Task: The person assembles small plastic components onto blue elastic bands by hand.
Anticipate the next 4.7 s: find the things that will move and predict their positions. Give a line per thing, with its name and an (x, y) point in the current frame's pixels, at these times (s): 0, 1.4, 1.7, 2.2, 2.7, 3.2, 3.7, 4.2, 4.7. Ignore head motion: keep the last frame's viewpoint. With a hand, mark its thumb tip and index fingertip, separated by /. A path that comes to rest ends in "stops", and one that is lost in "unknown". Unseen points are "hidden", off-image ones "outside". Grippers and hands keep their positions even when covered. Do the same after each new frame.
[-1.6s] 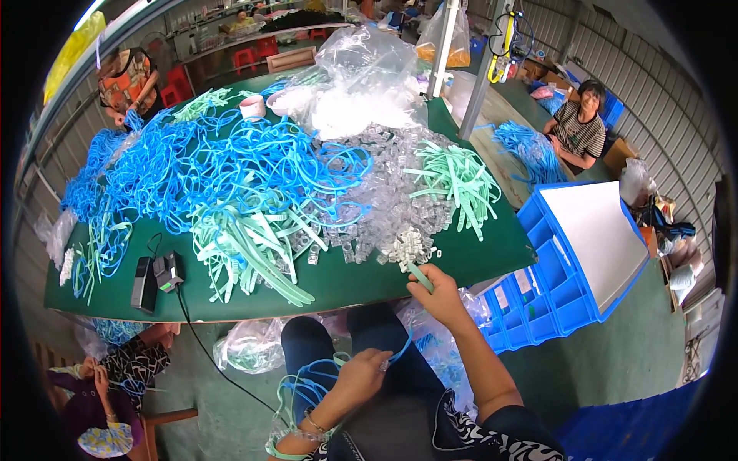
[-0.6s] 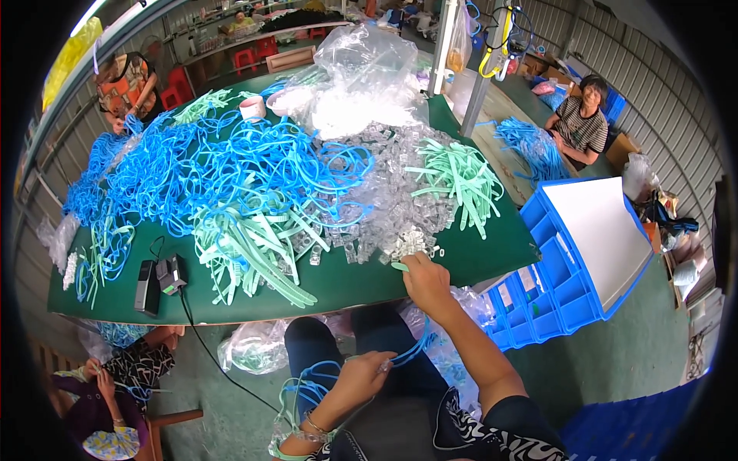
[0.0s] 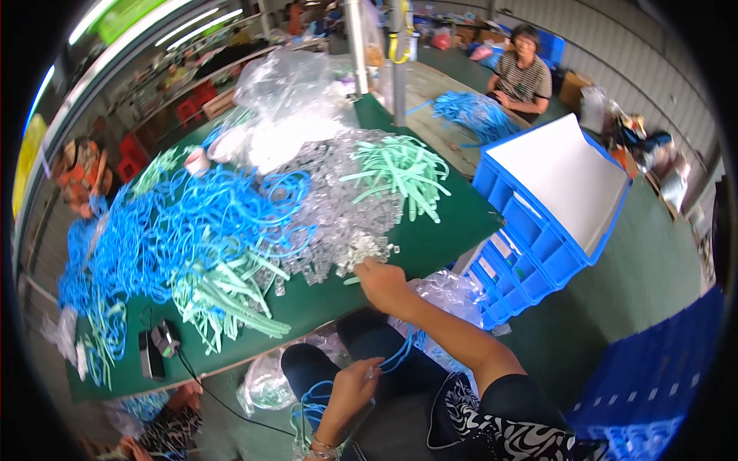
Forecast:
blue elastic band: (398, 355) (438, 349) (436, 355) hidden hidden hidden (409, 338) (406, 335) (373, 367)
mint green strap: (353, 280) (389, 332) (387, 338) (374, 341) (375, 357) (371, 359) (376, 364) (372, 359) (363, 346)
clear plastic buckle: (372, 372) (337, 349) (331, 359) (323, 363) (328, 365) (331, 367) (334, 368) (325, 364) (326, 355)
left hand: (378, 373)/(381, 362) (360, 342)/(359, 332) (361, 357)/(362, 345) (352, 358)/(351, 351) (356, 360)/(359, 351) (361, 363)/(363, 355) (362, 364)/(362, 364) (348, 359)/(351, 369) (337, 359)/(335, 352)
right hand: (365, 279)/(362, 275) (377, 346)/(376, 342) (372, 353)/(371, 350) (381, 346)/(372, 347) (377, 361)/(379, 357) (371, 362)/(375, 360) (368, 369)/(366, 359) (371, 364)/(369, 355) (376, 352)/(370, 341)

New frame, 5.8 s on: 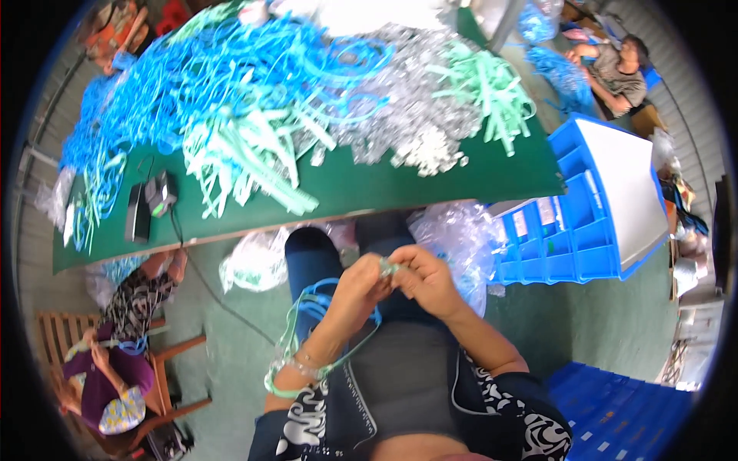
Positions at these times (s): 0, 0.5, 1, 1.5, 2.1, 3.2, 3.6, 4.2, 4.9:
blue elastic band: hidden hidden hidden hidden hidden (348, 246) (371, 254) (371, 259) (376, 278)
mint green strap: (393, 269) (392, 270) (397, 281) (405, 283) (400, 290) (380, 273) (381, 284) (392, 279) (366, 254)
small white clip: hidden hidden hidden hidden hidden (385, 275) (388, 281) (385, 280) (365, 254)
clear plastic buckle: (384, 266) (383, 269) (380, 276) (393, 279) hidden (360, 285) (361, 293) (374, 284) (356, 265)
left hand: (373, 262)/(384, 274) (380, 272)/(383, 273) (378, 278)/(383, 274) (385, 281)/(387, 284) (380, 291)/(376, 298) (385, 286)/(375, 278) (386, 291)/(376, 280) (371, 278)/(376, 286) (355, 270)/(365, 271)
right hand: (397, 273)/(390, 262) (398, 275)/(396, 272) (386, 290)/(384, 273) (398, 297)/(396, 281) (392, 299)/(393, 284) (394, 273)/(397, 272) (394, 275)/(396, 278) (388, 278)/(390, 256) (380, 271)/(385, 247)

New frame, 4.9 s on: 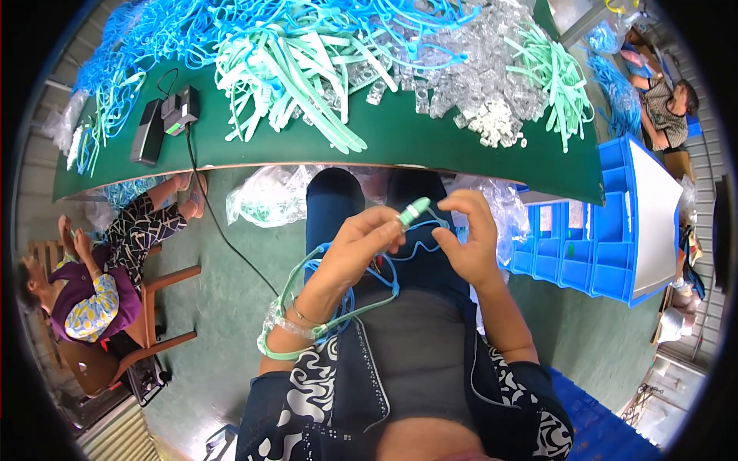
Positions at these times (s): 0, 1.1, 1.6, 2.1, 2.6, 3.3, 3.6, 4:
blue elastic band: hidden (433, 62) (436, 216) (454, 253) (440, 251) (437, 219) (423, 205) (402, 210)
mint green strap: hidden hidden hidden (554, 115) (544, 152) (474, 218) (433, 231) (441, 249)
left hand: (399, 226)/(408, 229) (442, 216)/(447, 200) (433, 204)/(444, 176) (437, 247)/(446, 240) (428, 241)/(435, 237) (424, 215)/(432, 200) (424, 217)/(428, 202) (425, 227)/(432, 202)
right hand: (425, 233)/(437, 208) (454, 73)/(448, 64) (448, 196)/(441, 184) (556, 129)/(552, 118) (545, 156)/(546, 150) (486, 226)/(483, 211) (439, 227)/(437, 218) (440, 221)/(432, 219)

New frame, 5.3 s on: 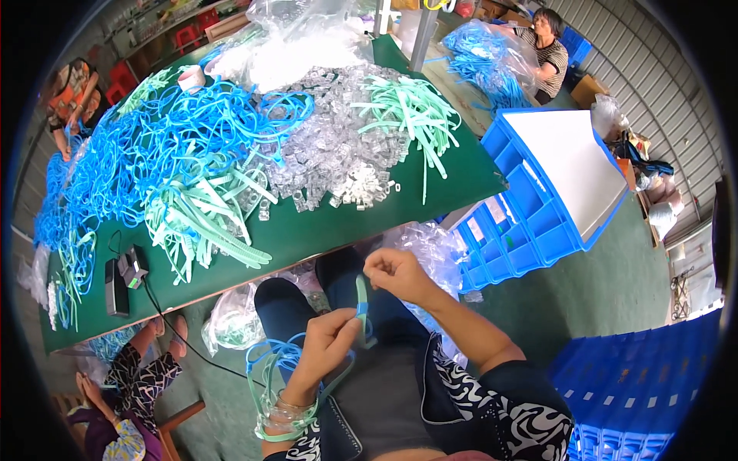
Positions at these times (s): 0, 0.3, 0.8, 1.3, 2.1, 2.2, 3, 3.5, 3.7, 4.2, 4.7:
blue elastic band: (363, 317) (373, 314) (384, 321) (364, 303) (362, 288) (359, 290) (359, 296) (364, 299) (362, 300) (361, 288) (361, 278)
mint green strap: (361, 294) (379, 273) (376, 262) (400, 229) (384, 253) (379, 256) (372, 277) (378, 279) (376, 283) (366, 285) (360, 256)
small white clip: hidden hidden hidden hidden (360, 241) (355, 246) (345, 266) (354, 269) (359, 279) (355, 284) hidden
left hand: (357, 320)/(364, 317) (370, 328)/(373, 322) (380, 319)/(381, 315) (369, 242)/(366, 232) (355, 247)/(352, 239) (351, 253)/(347, 243) (346, 271)/(336, 263) (356, 275)/(346, 265) (347, 276)/(346, 269) (347, 282)/(349, 287) (331, 219)/(323, 213)
right hand: (371, 269)/(368, 269) (387, 255)/(377, 263) (377, 262)/(379, 261) (406, 232)/(398, 238) (381, 252)/(385, 251) (377, 256)/(383, 254) (369, 277)/(374, 275) (372, 278)/(374, 276) (370, 281)/(371, 280) (351, 290)/(352, 274) (364, 267)/(366, 259)

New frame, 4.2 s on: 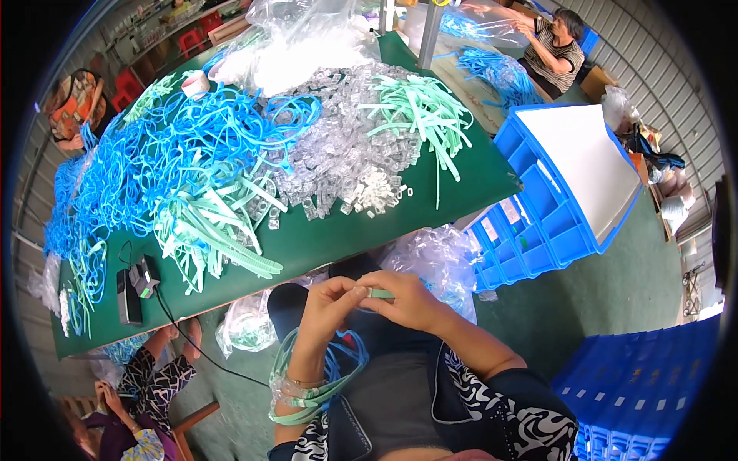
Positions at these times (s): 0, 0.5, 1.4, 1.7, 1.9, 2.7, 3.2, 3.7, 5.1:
blue elastic band: (375, 297) (375, 286) (391, 303) (372, 320) (381, 318) (378, 319) (371, 293) (360, 290) hidden
mint green strap: (379, 294) (373, 263) (367, 259) (359, 263) (367, 269) (372, 285) (364, 305) (366, 308) (354, 323)
clear plastic buckle: hidden hidden (303, 224) (351, 294) (356, 299) (359, 307) (357, 306) (357, 308) (339, 330)
left hand: (361, 291)/(362, 295) (344, 226)/(336, 220) (307, 236)/(301, 223) (355, 292)/(353, 283) (361, 302)/(356, 295) (350, 307)/(359, 309) (340, 300)/(351, 304) (339, 301)/(355, 307) (337, 327)/(335, 329)
right hand: (364, 299)/(365, 283) (378, 275)/(380, 266) (374, 275)/(372, 265) (368, 280)/(364, 272) (372, 286)/(369, 279) (380, 298)/(374, 294) (375, 304)/(368, 308) (372, 305)/(366, 308) (354, 331)/(349, 318)

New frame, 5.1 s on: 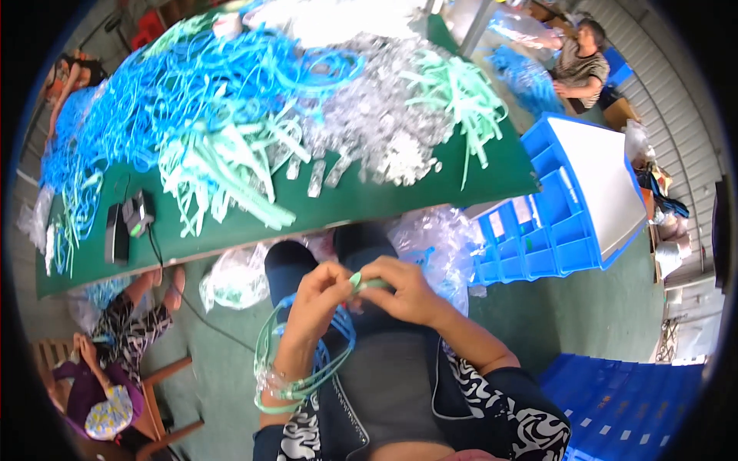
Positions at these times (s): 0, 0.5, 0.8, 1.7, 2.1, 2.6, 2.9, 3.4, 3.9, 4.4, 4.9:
blue elastic band: hidden (375, 245) (357, 251) (338, 249) (351, 255) (347, 258) (334, 266) (365, 282) (362, 283) (371, 256) (331, 252)
mint green strap: (369, 282) (369, 284) (366, 284) (374, 280) (360, 288) (371, 281) (374, 274) (375, 276) (335, 277) (340, 326) hidden
small white clip: hidden (368, 283) (362, 285) (372, 280) (365, 285) (376, 280) (366, 276) (375, 276) (300, 277) hidden hidden
clear plastic buckle: (352, 288) (357, 301) (347, 306) hidden hidden (349, 285) (356, 279) (355, 282) (285, 269) (346, 241) (296, 244)
left hand: (351, 284)/(347, 286) (348, 286)/(344, 289) (349, 286)/(346, 289) (369, 287)/(359, 285) (370, 290)/(360, 280) (369, 286)/(366, 278) (356, 275)/(359, 287) (352, 275)/(360, 282) (265, 253)/(286, 257) (354, 241)/(362, 241) (314, 252)/(318, 233)
right hand: (366, 291)/(364, 276) (366, 293)/(364, 276) (362, 293)/(360, 277) (379, 276)/(381, 267) (370, 280)/(376, 280) (387, 270)/(387, 279) (379, 273)/(381, 264) (370, 286)/(372, 268) (370, 291)/(365, 274) (343, 342)/(352, 321) (331, 178)/(331, 166)

